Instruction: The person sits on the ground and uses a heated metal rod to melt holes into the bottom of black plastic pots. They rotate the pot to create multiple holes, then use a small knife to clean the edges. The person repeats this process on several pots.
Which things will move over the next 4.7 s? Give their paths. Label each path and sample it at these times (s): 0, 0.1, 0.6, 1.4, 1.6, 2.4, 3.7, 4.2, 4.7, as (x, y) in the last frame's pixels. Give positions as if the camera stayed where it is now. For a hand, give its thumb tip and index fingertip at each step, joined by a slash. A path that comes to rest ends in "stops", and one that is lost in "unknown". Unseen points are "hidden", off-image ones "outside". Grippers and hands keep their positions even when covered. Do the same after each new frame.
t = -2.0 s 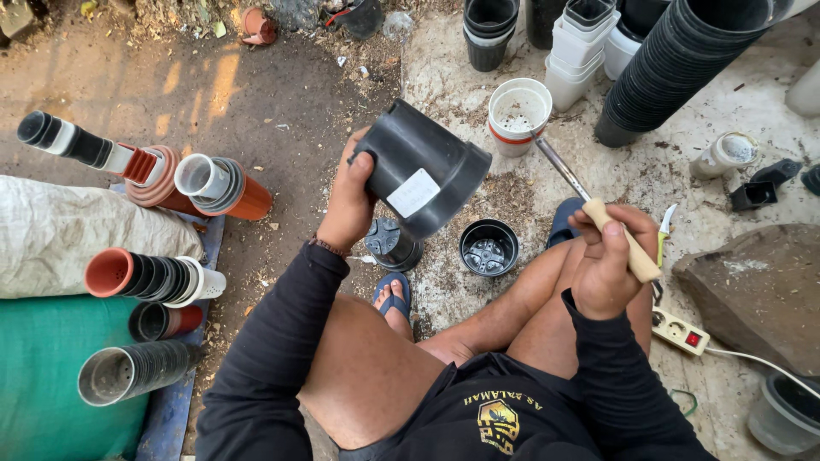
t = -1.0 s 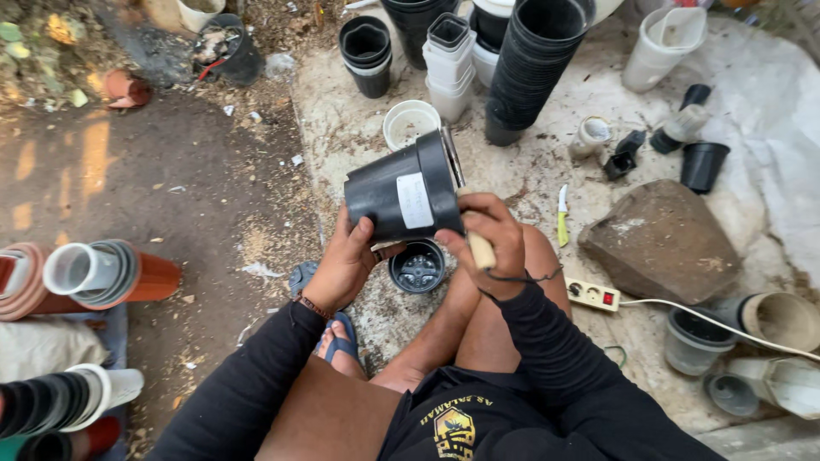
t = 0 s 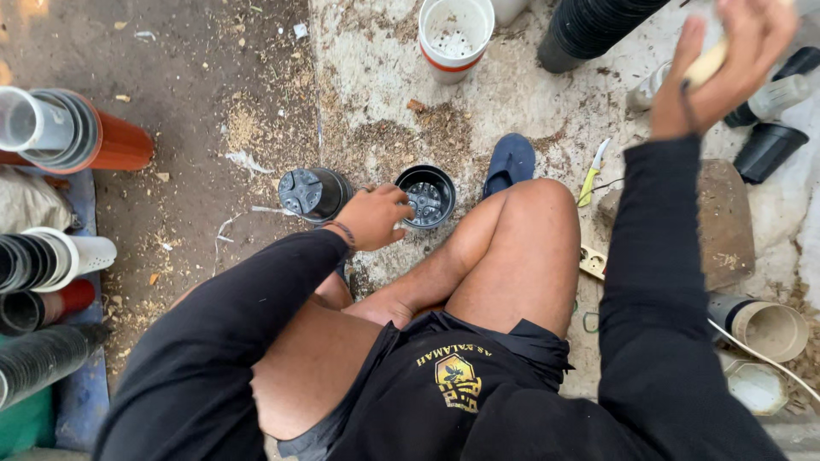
plain black plastic pot: (425, 196) (425, 196) (423, 198) (419, 194) (434, 188) (357, 114) (331, 97) stops
wooden-handled soldering iron: (704, 65) (691, 81) (576, 159) (570, 155) (576, 153) (593, 224) (539, 239) stops
left hand: (402, 233)/(408, 214) (402, 237)/(409, 223) (420, 234)/(419, 230) (423, 215)/(423, 205) (397, 170)/(398, 162) (276, 49)/(318, 53) (231, 33)/(273, 43) (245, 36)/(279, 61) (245, 35)/(277, 59)

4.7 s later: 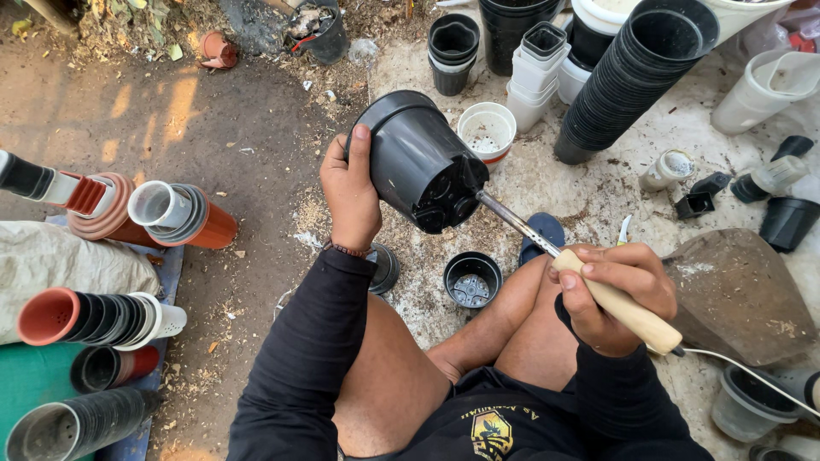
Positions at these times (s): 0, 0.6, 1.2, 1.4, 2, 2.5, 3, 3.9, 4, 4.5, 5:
plain black plastic pot: (418, 160) (417, 161) (420, 163) (420, 163) (421, 164) (424, 165) (427, 165) (430, 166) stops
wooden-handled soldering iron: (568, 262) (589, 265) (582, 262) (581, 261) (595, 267) (581, 263) (583, 264) (589, 268) (585, 268) stops
left hand: (357, 131)/(371, 148) (352, 130)/(368, 148) (361, 132)/(373, 152) (360, 131)/(373, 151) (361, 132)/(374, 150) (368, 132)/(378, 154) (370, 131)/(378, 156) (376, 133)/(382, 158) (376, 134)/(382, 158) (382, 135)/(386, 157) (384, 134)/(386, 158)
right hand: (566, 266)/(591, 265) (592, 268)/(617, 266) (583, 266)/(605, 265) (582, 265)/(605, 265) (598, 271)/(620, 271) (582, 268)/(607, 265) (582, 270)/(607, 271) (591, 275)/(614, 274) (586, 275)/(609, 273) stops

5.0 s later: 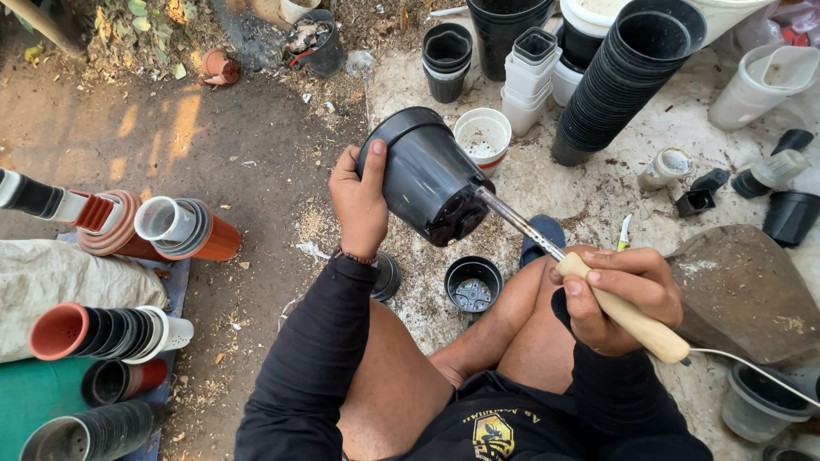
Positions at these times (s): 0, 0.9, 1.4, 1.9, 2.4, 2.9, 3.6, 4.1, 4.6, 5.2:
wooden-handled soldering iron: (573, 266) (573, 267) (569, 279) (560, 279) (563, 276) (563, 272) (554, 282) (547, 283) (552, 279) (559, 278)
right hand: (574, 275)/(599, 274) (577, 272)/(600, 270) (570, 289)/(593, 285) (558, 288)/(582, 285) (563, 285)/(587, 285) (564, 278)/(585, 277) (556, 294)/(576, 288) (546, 295)/(569, 291) (552, 289)/(574, 285) (562, 286)/(581, 282)

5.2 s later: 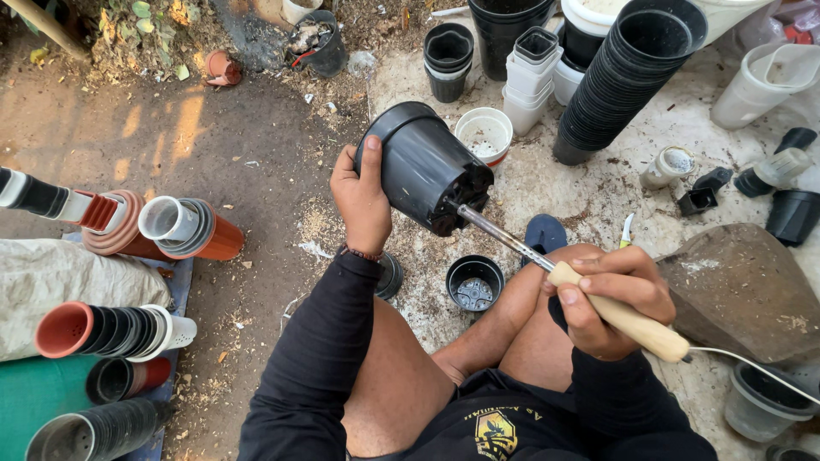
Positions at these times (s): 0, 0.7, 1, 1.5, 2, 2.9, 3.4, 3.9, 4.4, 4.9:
wooden-handled soldering iron: (562, 275) (545, 278) (544, 276) (546, 276) (547, 277) (546, 283) stops
right hand: (565, 283)/(585, 279) (546, 287)/(566, 281) (545, 285)/(564, 281) (549, 283)/(568, 281) (548, 284)/(567, 281) (550, 291)/(567, 288) (546, 289)/(563, 285) (554, 291)/(572, 287) (550, 293)/(570, 289) (548, 290)/(565, 289)

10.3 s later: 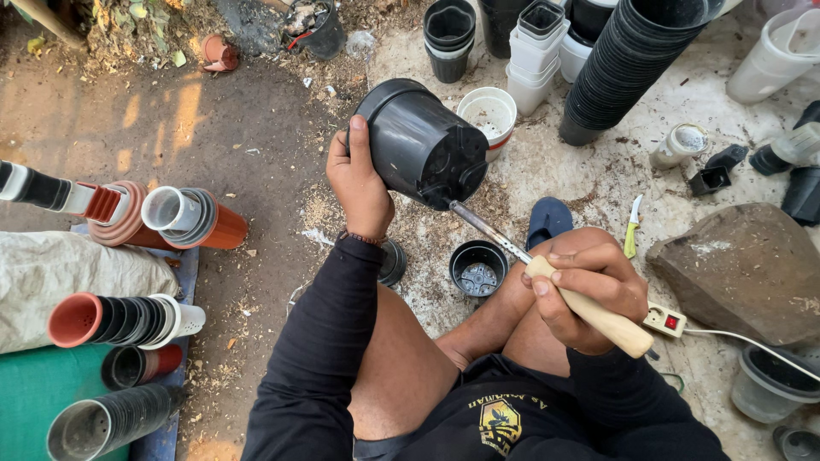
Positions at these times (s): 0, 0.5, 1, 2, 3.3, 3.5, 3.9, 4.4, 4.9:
wooden-handled soldering iron: (539, 268) (539, 265) (545, 266) (540, 266) (557, 261) (556, 261) (576, 261) (562, 264) (567, 260)
right hand: (539, 275)/(557, 274) (544, 272)/(563, 269) (544, 275)/(563, 271) (542, 271)/(559, 270) (558, 265)/(580, 262) (558, 265)/(580, 263) (580, 265)/(601, 265) (561, 271)/(584, 269) (565, 267)/(589, 266)

